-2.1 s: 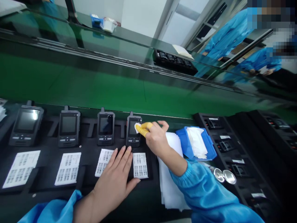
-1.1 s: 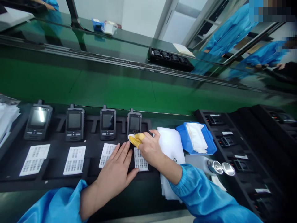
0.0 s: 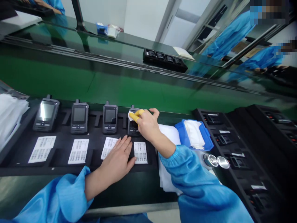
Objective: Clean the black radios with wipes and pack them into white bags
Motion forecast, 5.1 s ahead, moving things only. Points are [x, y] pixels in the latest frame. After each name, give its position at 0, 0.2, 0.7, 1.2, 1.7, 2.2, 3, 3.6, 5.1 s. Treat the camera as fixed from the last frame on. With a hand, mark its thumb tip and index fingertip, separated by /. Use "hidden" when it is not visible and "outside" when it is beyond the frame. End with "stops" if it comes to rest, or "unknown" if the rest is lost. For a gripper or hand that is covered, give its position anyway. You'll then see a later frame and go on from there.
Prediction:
small white wipe: [131, 115] [130, 125] [131, 121] [107, 119] [104, 120] [110, 112] [106, 129] [110, 135] [99, 141]
left hand: [134, 157]/[132, 143] [134, 158]/[133, 143] [134, 161]/[131, 145] [121, 162]/[114, 144] [119, 160]/[115, 142] [119, 159]/[114, 143] [119, 159]/[115, 143] [117, 159]/[112, 143] [99, 150]/[100, 149]
right hand: [139, 118]/[133, 118] [134, 128]/[131, 131] [143, 127]/[133, 125] [112, 123]/[109, 124] [110, 123]/[106, 124] [117, 113]/[116, 118] [110, 132]/[107, 134] [116, 137]/[113, 141] [102, 145]/[102, 142]

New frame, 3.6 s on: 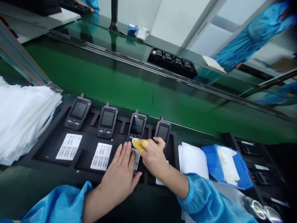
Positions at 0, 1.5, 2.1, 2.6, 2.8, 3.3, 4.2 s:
small white wipe: [135, 142] [134, 154] [136, 171] [132, 180] [130, 172] [136, 120] [140, 134]
left hand: [140, 172]/[136, 152] [133, 165]/[133, 164] [122, 168]/[118, 176] [132, 173]/[133, 176] [130, 171]/[136, 170] [141, 180]/[137, 155] [142, 175]/[134, 152]
right hand: [142, 148]/[137, 150] [138, 161]/[136, 156] [151, 169]/[149, 163] [141, 180]/[139, 171] [140, 179]/[132, 171] [141, 124]/[135, 123] [151, 142]/[142, 141]

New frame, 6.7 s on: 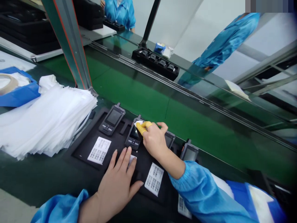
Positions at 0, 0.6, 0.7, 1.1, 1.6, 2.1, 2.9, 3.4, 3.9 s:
small white wipe: [138, 124] [135, 125] [128, 118] [112, 121] [104, 125] [109, 111] [117, 111] [110, 116] [106, 128]
left hand: [142, 181]/[136, 159] [113, 162]/[112, 152] [109, 157]/[106, 142] [114, 158]/[107, 141] [114, 157]/[108, 143] stops
right hand: [146, 129]/[140, 131] [145, 135]/[133, 129] [138, 126]/[128, 121] [117, 128]/[114, 129] [110, 128]/[108, 130] [113, 118]/[113, 121] [123, 116]/[119, 117] [116, 123]/[112, 124] [113, 131]/[107, 131]

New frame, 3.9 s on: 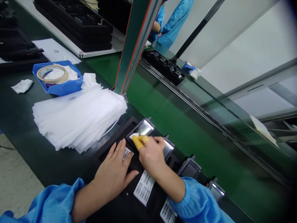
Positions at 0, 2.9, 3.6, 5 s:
small white wipe: [134, 136] [166, 208] [144, 125] [161, 158]
left hand: [136, 170]/[131, 152] [134, 166]/[131, 151] [132, 166]/[131, 151] [154, 193]/[157, 175]
right hand: [142, 142]/[135, 139] outside/[175, 211] [147, 133]/[142, 135] [168, 171]/[158, 164]

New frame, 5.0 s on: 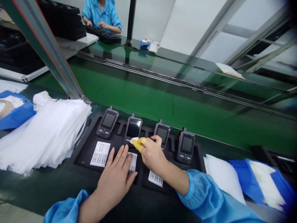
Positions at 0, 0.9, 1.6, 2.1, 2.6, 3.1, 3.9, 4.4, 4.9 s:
small white wipe: [134, 141] [149, 197] [136, 126] [131, 148] [115, 121] [107, 134] [203, 142] [168, 129] [160, 147]
left hand: [134, 171]/[134, 156] [146, 191]/[145, 197] [137, 170]/[134, 154] [134, 170]/[134, 156] [112, 160]/[108, 147] [114, 160]/[109, 147] [126, 165]/[123, 151] [165, 179]/[161, 159] [167, 183]/[159, 160]
right hand: [142, 148]/[134, 147] [151, 204]/[145, 196] [143, 132]/[139, 135] [142, 155]/[135, 156] [124, 126]/[119, 127] [115, 141]/[109, 141] [210, 148]/[199, 139] [179, 137]/[168, 134] [173, 157]/[163, 157]

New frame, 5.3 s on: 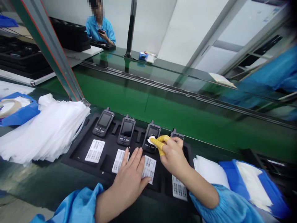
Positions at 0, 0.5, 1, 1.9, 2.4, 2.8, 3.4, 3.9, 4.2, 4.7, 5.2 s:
small white wipe: [151, 140] [131, 125] [130, 131] [142, 160] [141, 172] [142, 172] [143, 171] [143, 171] [143, 171] [142, 171] [130, 137]
left hand: [150, 175]/[145, 157] [135, 169]/[130, 152] [136, 170]/[130, 152] [134, 169]/[130, 152] stops
right hand: [163, 149]/[154, 149] [138, 132]/[135, 135] [138, 136]/[135, 139] [156, 167]/[146, 168] [151, 180]/[142, 167] [152, 182]/[142, 168] [153, 178]/[144, 169] [154, 179]/[145, 171] [154, 179]/[145, 170] [154, 178]/[143, 169] [135, 145]/[133, 148]

